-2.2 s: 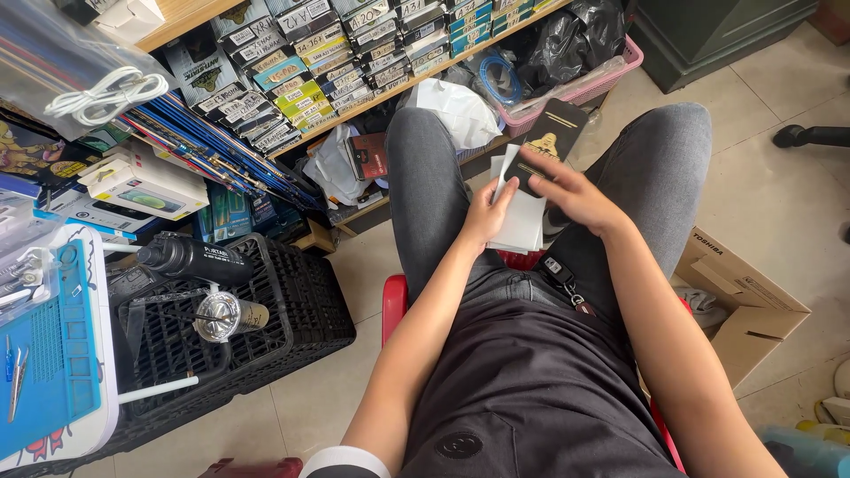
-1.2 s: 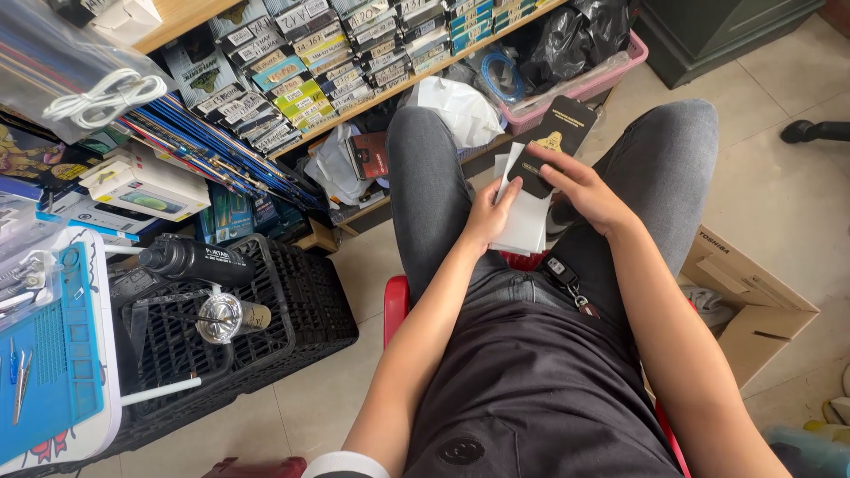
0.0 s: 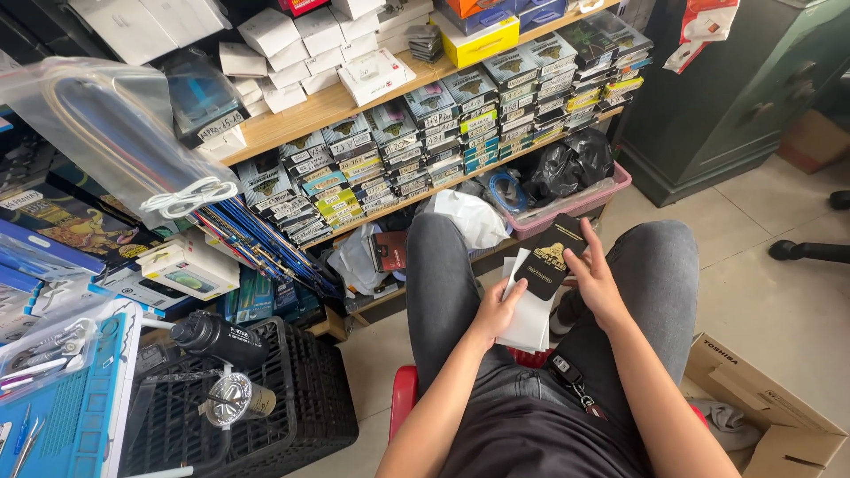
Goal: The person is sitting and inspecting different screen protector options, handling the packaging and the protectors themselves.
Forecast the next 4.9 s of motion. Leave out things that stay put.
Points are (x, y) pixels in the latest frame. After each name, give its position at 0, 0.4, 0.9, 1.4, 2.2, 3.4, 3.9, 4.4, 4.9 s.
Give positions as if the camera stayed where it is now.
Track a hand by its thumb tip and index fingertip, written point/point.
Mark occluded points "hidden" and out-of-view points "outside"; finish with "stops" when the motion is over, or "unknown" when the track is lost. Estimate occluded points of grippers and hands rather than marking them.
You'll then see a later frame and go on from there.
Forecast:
black screen protector with gold logo: (551, 256) (534, 242) (555, 260) (553, 253) (555, 256) (550, 251) (557, 263) (546, 248) (537, 246)
left hand: (535, 276)/(533, 296) (514, 270)/(520, 288) (538, 281)/(535, 299) (530, 276)/(530, 294) (526, 280)/(533, 281) (526, 273)/(527, 292) (532, 278)/(534, 291) (524, 273)/(529, 283) (522, 272)/(527, 284)
right hand: (571, 248)/(584, 220) (527, 286)/(514, 274) (572, 250)/(586, 223) (546, 266)/(537, 246) (553, 264)/(539, 243) (530, 288)/(520, 266) (566, 251)/(575, 221) (540, 273)/(529, 259) (546, 263)/(541, 241)

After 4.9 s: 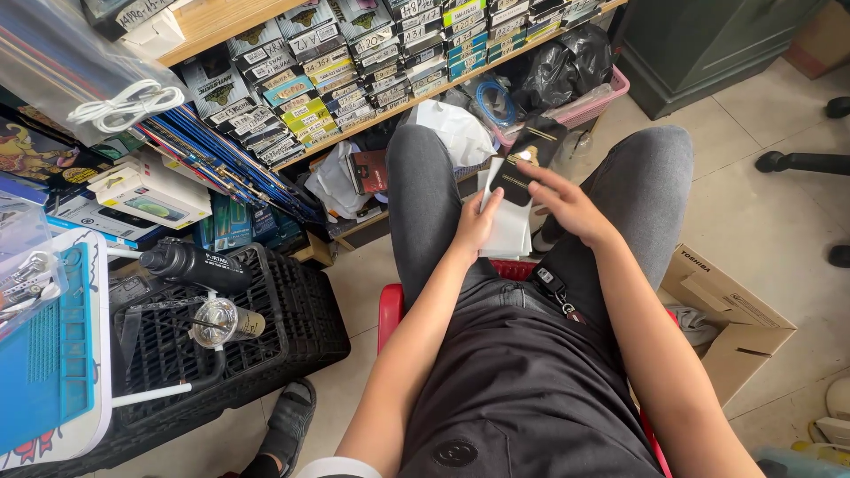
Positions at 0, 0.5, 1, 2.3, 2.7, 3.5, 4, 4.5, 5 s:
black screen protector with gold logo: (527, 158) (537, 162) (516, 153) (536, 163) (544, 173) (542, 172) (526, 160) (533, 163) (516, 154)
right hand: (536, 177)/(531, 153) (541, 175)/(535, 156) (520, 192)/(507, 177) (527, 189)/(513, 175) (554, 169)/(574, 133) (552, 165)/(572, 128) (521, 196)/(507, 183) (555, 165)/(559, 137) (521, 200)/(509, 202)

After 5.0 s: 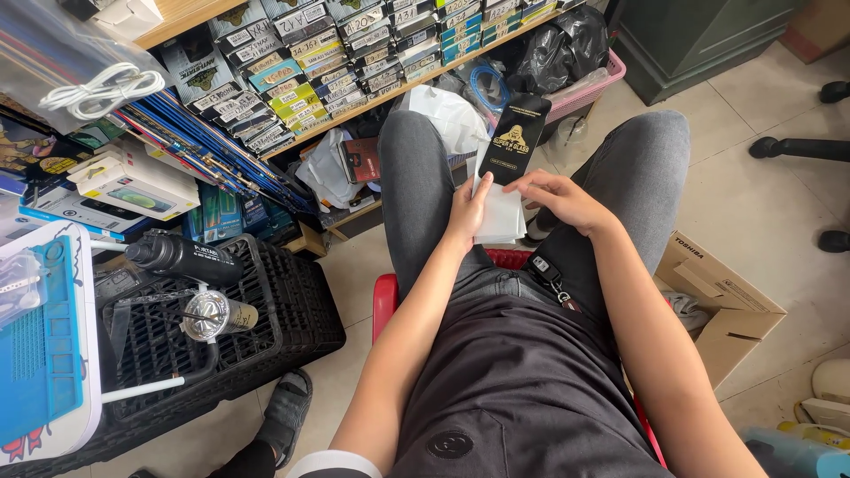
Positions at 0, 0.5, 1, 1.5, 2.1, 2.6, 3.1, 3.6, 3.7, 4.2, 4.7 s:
black screen protector with gold logo: (513, 139) (544, 162) (535, 151) (541, 165) (536, 153) (520, 144) (527, 148) (511, 139) (512, 140) (542, 162) (534, 152)
left hand: (496, 172)/(500, 188) (517, 185)/(517, 198) (508, 179)/(513, 186) (515, 185)/(519, 191) (509, 181)/(514, 187) (500, 175)/(505, 185) (504, 173)/(508, 187) (490, 171)/(497, 182) (490, 172)/(497, 182) (512, 186)/(514, 194) (506, 180)/(511, 184)
right hand: (517, 187)/(505, 189) (558, 147)/(579, 113) (517, 190)/(502, 172) (550, 153)/(563, 118) (521, 183)/(508, 164) (522, 172)/(515, 149) (542, 157)/(534, 140) (510, 184)/(495, 173) (511, 187)/(496, 187) (561, 147)/(574, 119) (515, 187)/(502, 173)

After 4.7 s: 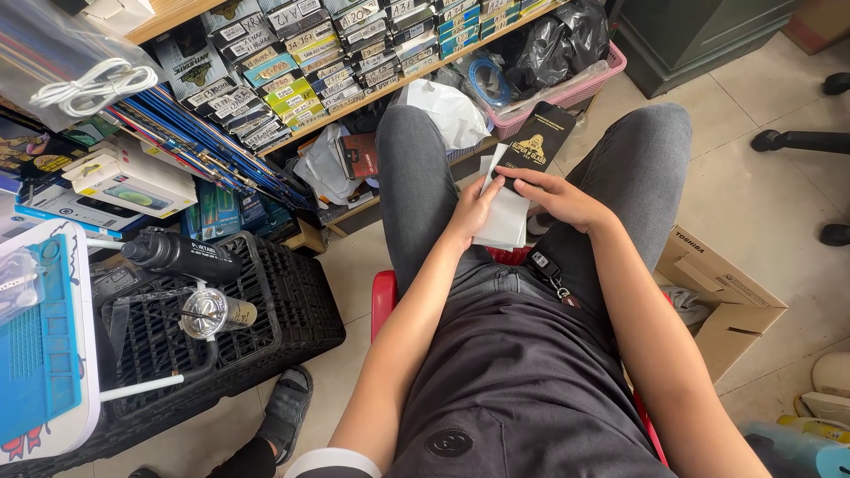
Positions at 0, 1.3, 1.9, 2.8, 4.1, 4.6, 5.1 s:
black screen protector with gold logo: (534, 147) (573, 130) (543, 137) (523, 164) hidden hidden hidden
stack of white paper sleeves: (502, 216) (500, 203) (497, 202) (496, 203) (508, 189) (532, 180) (529, 125)
single white paper sleeve: (506, 211) (512, 220) (508, 218) (507, 219) (768, 216) (636, 327) (620, 325)
left hand: (506, 176)/(510, 180) (508, 177)/(512, 184) (506, 176)/(510, 184) (507, 177)/(510, 187) (505, 171)/(515, 178) (531, 161)/(536, 170) (523, 107)/(526, 120)
right hand: (515, 183)/(502, 168) (572, 139)/(573, 132) (550, 148)/(553, 131) (545, 159)/(544, 141) (828, 218)/(821, 225) (665, 330)/(666, 331) (623, 335)/(634, 332)

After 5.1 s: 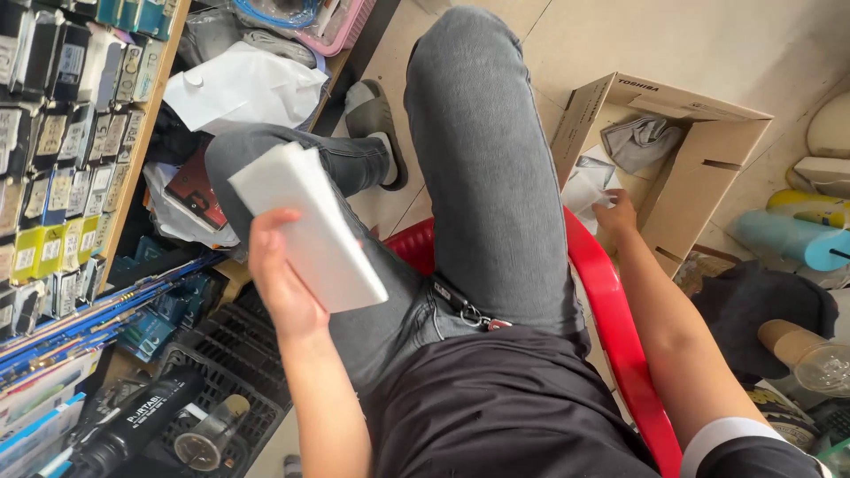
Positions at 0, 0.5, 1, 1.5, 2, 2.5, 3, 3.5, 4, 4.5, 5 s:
stack of white paper sleeves: (311, 228) (304, 153) (321, 96) outside (180, 5) outside outside outside outside (226, 29) (184, 24)
left hand: (279, 223)/(306, 210) (264, 146)/(283, 145) (296, 88)/(297, 73) outside outside outside outside outside outside/(204, 3) outside outside
right hand: (593, 203)/(603, 191) (580, 208)/(600, 202) (639, 121)/(648, 112) outside outside outside outside outside outside outside outside

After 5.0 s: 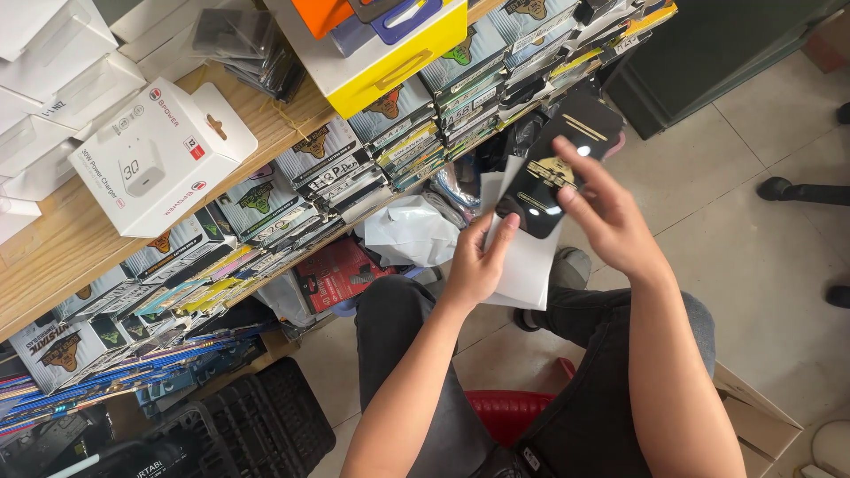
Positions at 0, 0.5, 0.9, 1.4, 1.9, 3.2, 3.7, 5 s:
black screen protector with gold logo: (559, 163) (556, 163) (547, 159) (570, 185) (551, 162) (567, 173) (531, 151) (567, 178)
left hand: (520, 216)/(532, 220) (514, 211)/(526, 218) (512, 211)/(523, 216) (526, 228)/(536, 240) (510, 212)/(523, 215) (522, 218)/(533, 228) (494, 208)/(509, 211) (525, 219)/(537, 226)
right hand: (572, 184)/(571, 136) (564, 199)/(550, 163) (540, 221)/(530, 163) (592, 174)/(597, 124) (520, 240)/(505, 183) (597, 169)/(617, 111) (538, 245)/(518, 219) (571, 192)/(564, 149)

